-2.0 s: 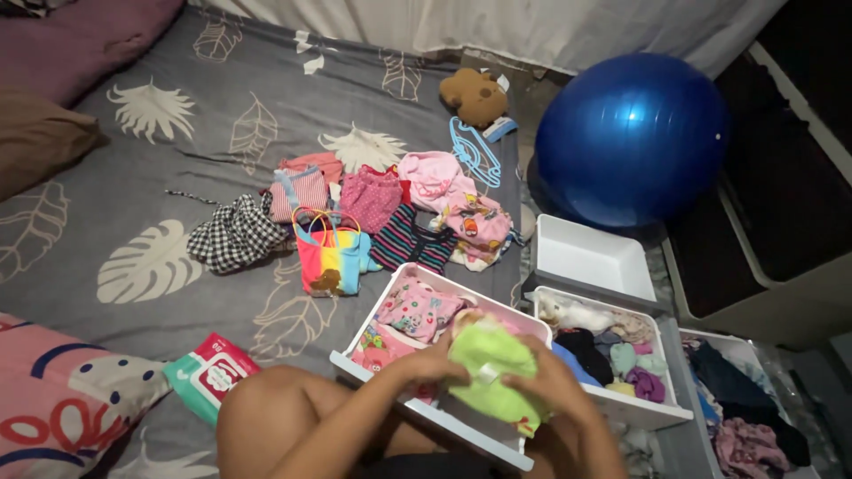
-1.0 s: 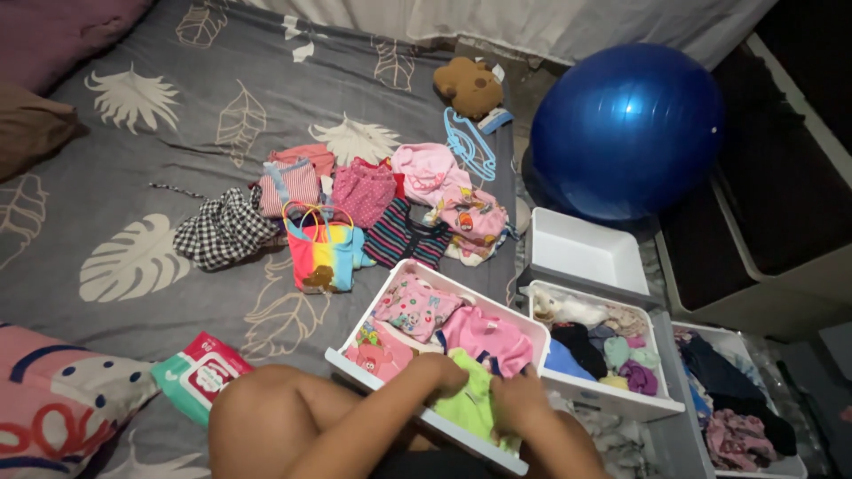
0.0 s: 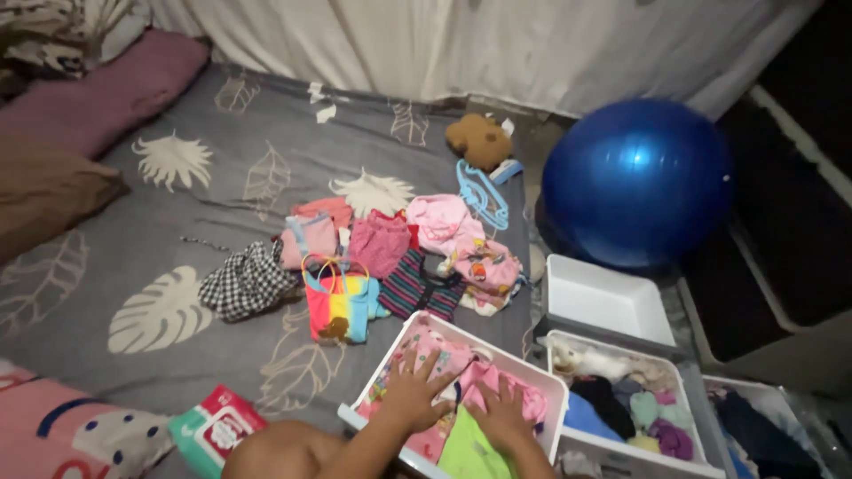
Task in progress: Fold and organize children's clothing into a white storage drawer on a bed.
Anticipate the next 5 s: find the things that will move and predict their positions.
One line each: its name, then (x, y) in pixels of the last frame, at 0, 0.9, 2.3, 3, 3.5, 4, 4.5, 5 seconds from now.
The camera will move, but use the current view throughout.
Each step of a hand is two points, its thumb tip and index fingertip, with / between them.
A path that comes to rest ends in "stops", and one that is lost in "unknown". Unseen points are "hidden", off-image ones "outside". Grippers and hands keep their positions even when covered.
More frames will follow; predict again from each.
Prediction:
dark striped top: (422, 287) (428, 290) (504, 361) (505, 358) (508, 362) stops
white drawer with gray front: (459, 399) (459, 399) (459, 399) (459, 399) (459, 399) (459, 399) (459, 399) (459, 378)
left hand: (453, 408)/(456, 372) (454, 377)/(461, 362) (500, 378)/(506, 348) (482, 403)/(497, 368) (489, 391)/(487, 375) (483, 401)/(477, 365) (473, 399)/(473, 369) (445, 366)/(442, 355)
right hand: (466, 407)/(478, 381) (448, 306)/(452, 316) (515, 382)/(526, 346) (510, 379)/(517, 352) (486, 378)/(499, 358) (486, 399)/(490, 373) (488, 395)/(488, 371) (549, 386)/(561, 365)

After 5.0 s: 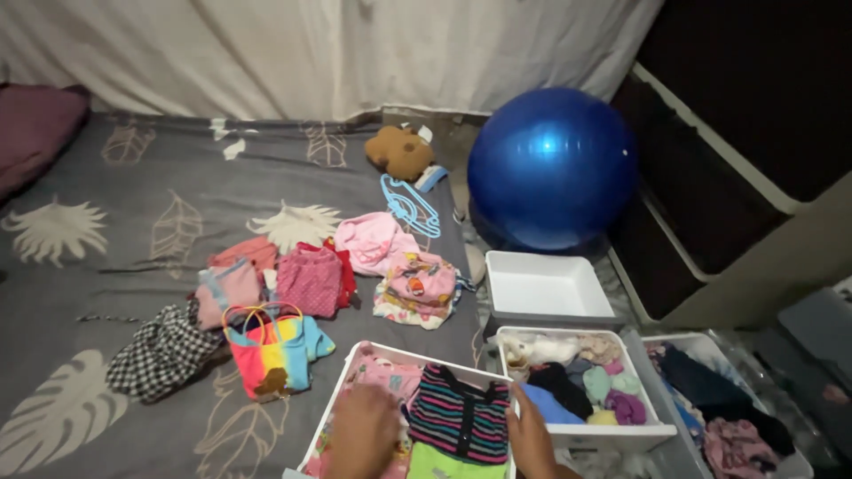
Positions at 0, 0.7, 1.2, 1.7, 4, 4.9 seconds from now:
lime green shirt: (453, 466) hidden hidden (415, 434) (597, 274) (578, 304)
dark striped top: (459, 412) (459, 408) (462, 396) (403, 353) (574, 242) (564, 275)
white drawer with gray front: (410, 428) (420, 419) (421, 406) (352, 402) (568, 270) (552, 289)
white drawer with gray front: (547, 289) (550, 280) (548, 268) (613, 253) hidden hidden
left hand: (394, 418)/(389, 405) (331, 419)/(325, 417) (341, 415)/(343, 412) (235, 415)/(236, 423) unknown
right hand: (507, 409)/(515, 384) (512, 321)/(516, 299) (543, 302)/(537, 292) (576, 348)/(548, 333) (578, 290)/(574, 293) (546, 305)/(547, 304)

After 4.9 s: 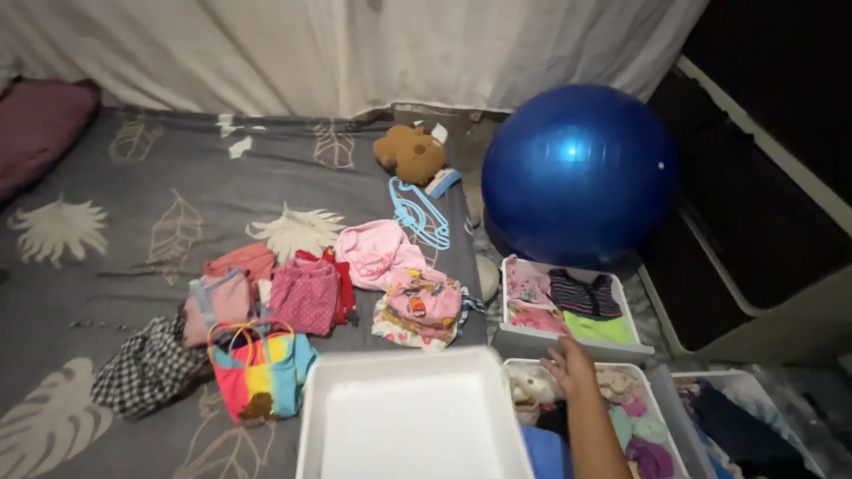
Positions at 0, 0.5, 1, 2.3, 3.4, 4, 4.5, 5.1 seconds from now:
white drawer with gray front: hidden (416, 439) (413, 447) (391, 428) (397, 450) stops
pink cartoon print shorts: (425, 297) (425, 297) (425, 297) (434, 295) (326, 461) (322, 460) (256, 455) outside
white floral shorts: (407, 333) (407, 333) (407, 333) (407, 333) (421, 322) (415, 320) (371, 393) outside
right hand: (567, 338)/(569, 336) (515, 421)/(515, 394) (480, 394)/(487, 358) (441, 312)/(433, 290) (449, 326)/(462, 305) (430, 319)/(445, 294) (391, 382)/(385, 360) (363, 432)/(357, 402)

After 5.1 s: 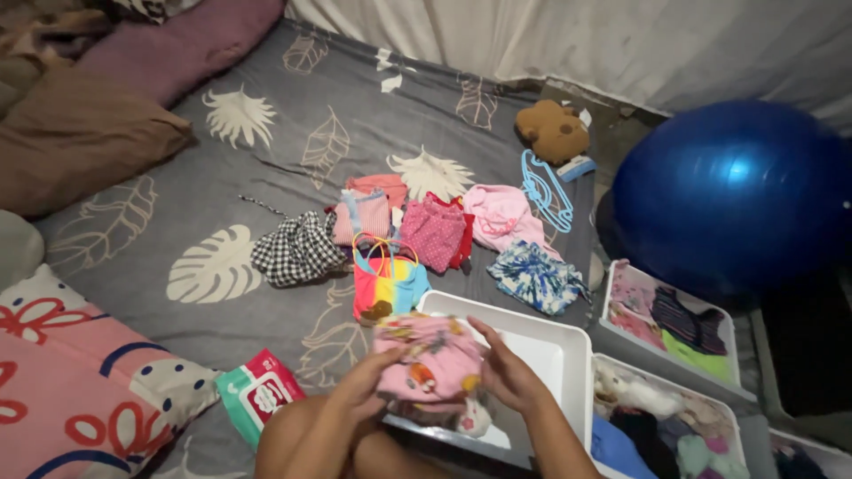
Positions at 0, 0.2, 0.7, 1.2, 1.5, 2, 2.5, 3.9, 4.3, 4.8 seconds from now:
pink cartoon print shorts: (429, 359) (458, 376) (459, 396) (455, 400) (454, 400) (452, 408) (452, 408) (452, 408) hidden hidden
yellow patterned shorts: hidden hidden hidden (456, 369) (437, 361) (451, 346) (450, 338) hidden (442, 329) (442, 329)
blue and white patterned shorts: (537, 278) (537, 278) (537, 278) (537, 278) (537, 278) (537, 278) (537, 278) (483, 314) (462, 384) (445, 387)
left hand: (403, 347)/(416, 334) (443, 362)/(419, 315) (453, 384)/(445, 353) (437, 386)/(449, 371) (430, 395)/(442, 367) (436, 407)/(441, 390) (437, 406)/(448, 390) (412, 324)/(425, 316) (434, 372)/(431, 331) (414, 365)/(419, 348)
right hand: (478, 346)/(467, 324) (477, 369)/(475, 340) (489, 368)/(488, 358) (469, 390)/(469, 376) (460, 378)/(456, 370) (479, 324)/(479, 321) (439, 367)/(429, 351) (523, 327)/(520, 310) (476, 402)/(481, 396) (452, 408)/(444, 371)

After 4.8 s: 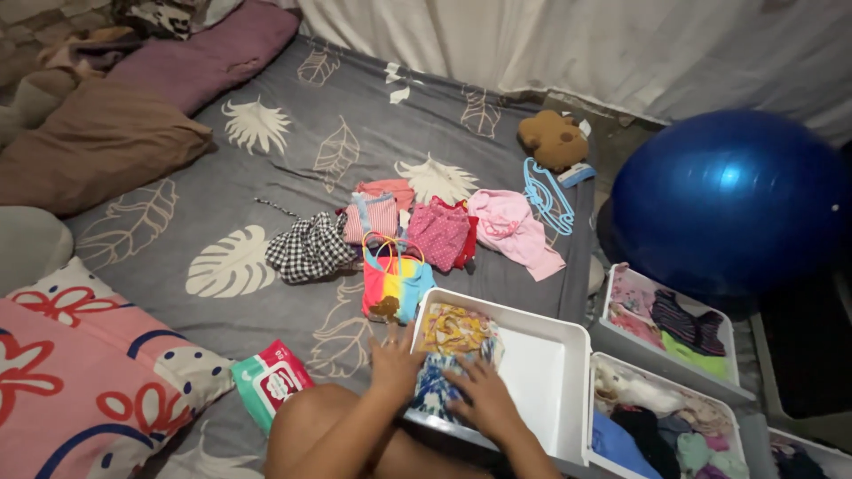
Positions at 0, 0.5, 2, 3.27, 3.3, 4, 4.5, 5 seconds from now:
black and white gingham top: (310, 247) (310, 247) (306, 249) (293, 287) stops
pink striped top with blue trim: (371, 217) (371, 217) (371, 217) (370, 214) (369, 214) (362, 234) (347, 334) (352, 332)
folded pink, red and white shirt stack: hidden hidden (363, 200) (363, 200) (363, 200) (363, 200) (363, 200) (365, 181)
left hand: (416, 364)/(422, 348) (412, 376)/(413, 367) (353, 281)/(345, 280) (365, 260)/(368, 254) (369, 261)/(372, 255) (345, 253)/(338, 216) (343, 356)/(348, 340) (371, 258)/(373, 230)
right hand: (453, 405)/(445, 370) (449, 403)/(443, 378) (429, 322)/(442, 291) (439, 331)/(449, 293) (439, 330)/(449, 292) (438, 336)/(448, 296) (440, 335)/(449, 295) (439, 329)/(448, 291)

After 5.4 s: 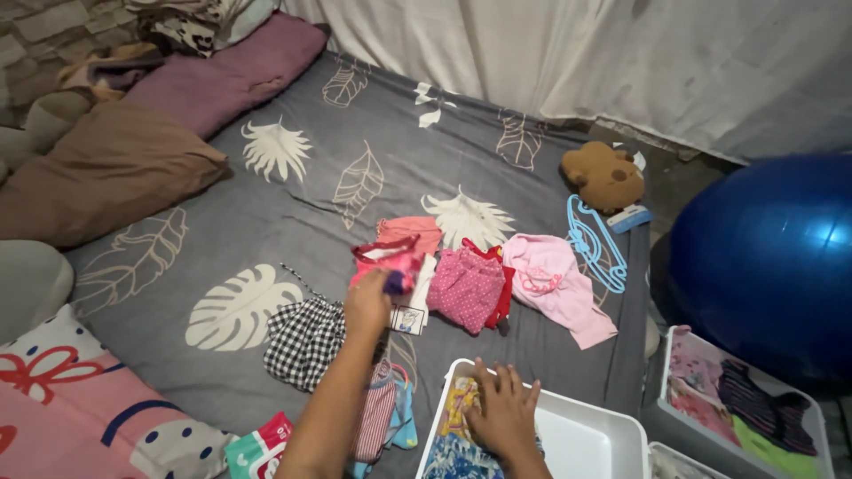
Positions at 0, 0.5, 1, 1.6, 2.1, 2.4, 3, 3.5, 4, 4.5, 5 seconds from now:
folded pink, red and white shirt stack: (391, 270) (392, 268) (383, 270) (417, 276) outside outside (365, 408) (349, 400) (349, 388) stops
pink polka dot shorts: (466, 287) (466, 287) (466, 287) (466, 287) (466, 287) (466, 287) (466, 287) (466, 287) (459, 285) (474, 278) (627, 412)
left hand: (384, 297)/(388, 273) (377, 288)/(378, 268) (382, 299)/(388, 279) (385, 303)/(380, 269) outside (421, 475)/(397, 422) (375, 404)/(346, 369) (390, 411)/(372, 370) (396, 423)/(376, 369) (392, 418)/(375, 365) (400, 421)/(379, 365)
right hand: (467, 409)/(480, 358) (465, 410)/(478, 359) (465, 405)/(478, 355) (459, 408)/(480, 365) outside/(498, 440) outside/(472, 464) (416, 425)/(409, 402) (434, 406)/(425, 394) (446, 328)/(450, 294) (491, 297)/(490, 289) outside/(639, 456)

